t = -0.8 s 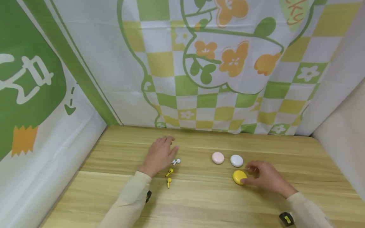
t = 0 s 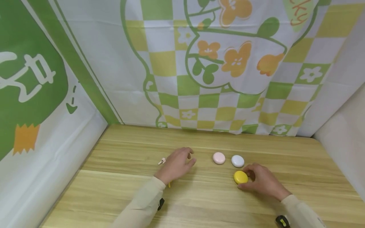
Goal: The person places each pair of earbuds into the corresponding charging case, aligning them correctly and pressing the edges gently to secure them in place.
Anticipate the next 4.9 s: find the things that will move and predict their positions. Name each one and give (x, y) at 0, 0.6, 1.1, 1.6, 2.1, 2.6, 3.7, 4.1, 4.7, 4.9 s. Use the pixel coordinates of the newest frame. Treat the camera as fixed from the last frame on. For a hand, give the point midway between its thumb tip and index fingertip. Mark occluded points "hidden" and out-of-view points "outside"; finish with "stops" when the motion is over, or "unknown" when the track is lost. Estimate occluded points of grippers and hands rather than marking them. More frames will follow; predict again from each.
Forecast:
yellow charging case: (241, 177) (237, 172) (231, 166) (224, 165) (220, 165) (217, 162) stops
left hand: (190, 155) (199, 160) (206, 162) (211, 163) (212, 164) (209, 162) (209, 159) (208, 158) (198, 152) (188, 151)
right hand: (233, 178) (230, 173) (225, 167) (218, 166) (215, 165) stops

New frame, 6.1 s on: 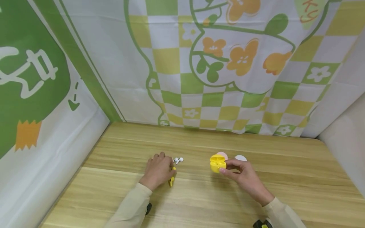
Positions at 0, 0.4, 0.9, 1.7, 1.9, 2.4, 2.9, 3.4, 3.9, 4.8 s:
yellow earbud: (174, 169) (174, 169) (183, 162) (200, 155) (203, 153) (208, 152) (210, 153) (210, 155) hidden hidden
left hand: (169, 169) (169, 169) (179, 163) (196, 156) (200, 154) (205, 153) (206, 154) (206, 155) (201, 154) (169, 174)

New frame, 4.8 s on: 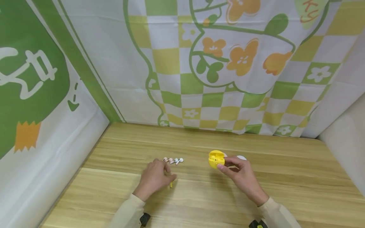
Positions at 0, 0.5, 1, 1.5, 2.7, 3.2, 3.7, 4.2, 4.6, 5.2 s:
yellow earbud: (171, 184) (171, 184) (172, 180) (172, 180) (195, 156) (210, 155) (214, 156) (215, 158) hidden hidden
left hand: (168, 174) (168, 182) (165, 182) (167, 181) (192, 158) (207, 155) (211, 157) (210, 159) (205, 153) (204, 153)

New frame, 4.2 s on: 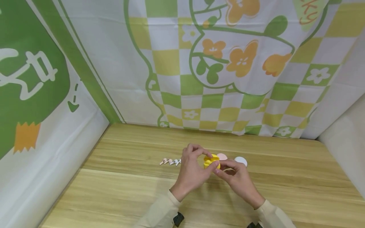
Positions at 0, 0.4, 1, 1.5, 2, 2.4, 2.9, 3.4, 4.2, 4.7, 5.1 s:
yellow charging case: (212, 163) (214, 163) (213, 163) (214, 164) (215, 164) (214, 163) (215, 166) (216, 167) (248, 162) (270, 164) (276, 166)
left hand: (210, 160) (205, 154) (203, 154) (205, 157) (206, 160) (205, 162) (207, 163) (207, 164) (185, 153) (175, 151) (173, 150)
right hand: (208, 165) (208, 166) (209, 165) (210, 166) (210, 164) (210, 164) (209, 166) (209, 167) (240, 160) (261, 162) (267, 165)

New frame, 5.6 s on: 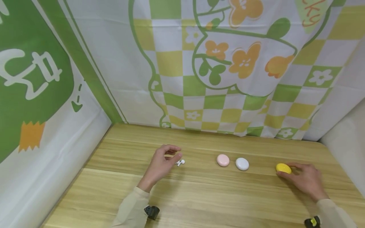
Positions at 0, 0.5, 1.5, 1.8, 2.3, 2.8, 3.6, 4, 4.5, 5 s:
white charging case: (242, 164) (242, 164) (242, 164) (242, 164) (242, 164) (242, 164) (241, 159) (231, 164) (221, 170) (220, 169)
left hand: (177, 151) (177, 152) (176, 152) (177, 152) (177, 152) (177, 153) (184, 155) (199, 161) (209, 168) (209, 167)
right hand: (274, 166) (275, 166) (274, 165) (266, 162) (243, 161) (235, 163) (235, 159) (226, 165) (215, 170) (214, 170)

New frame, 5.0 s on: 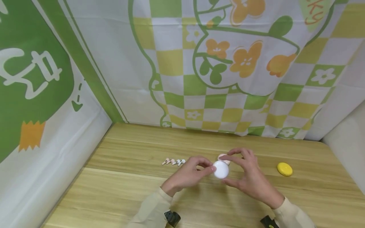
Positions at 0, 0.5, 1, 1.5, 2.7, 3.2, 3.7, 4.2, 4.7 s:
white charging case: (221, 169) (218, 162) (219, 160) (221, 162) stops
left hand: (210, 167) (208, 161) (208, 160) (209, 161) (212, 158) (205, 153) (185, 149) (179, 154) (179, 159)
right hand: (215, 170) (217, 163) (215, 162) (216, 162) (215, 166) (217, 166) stops

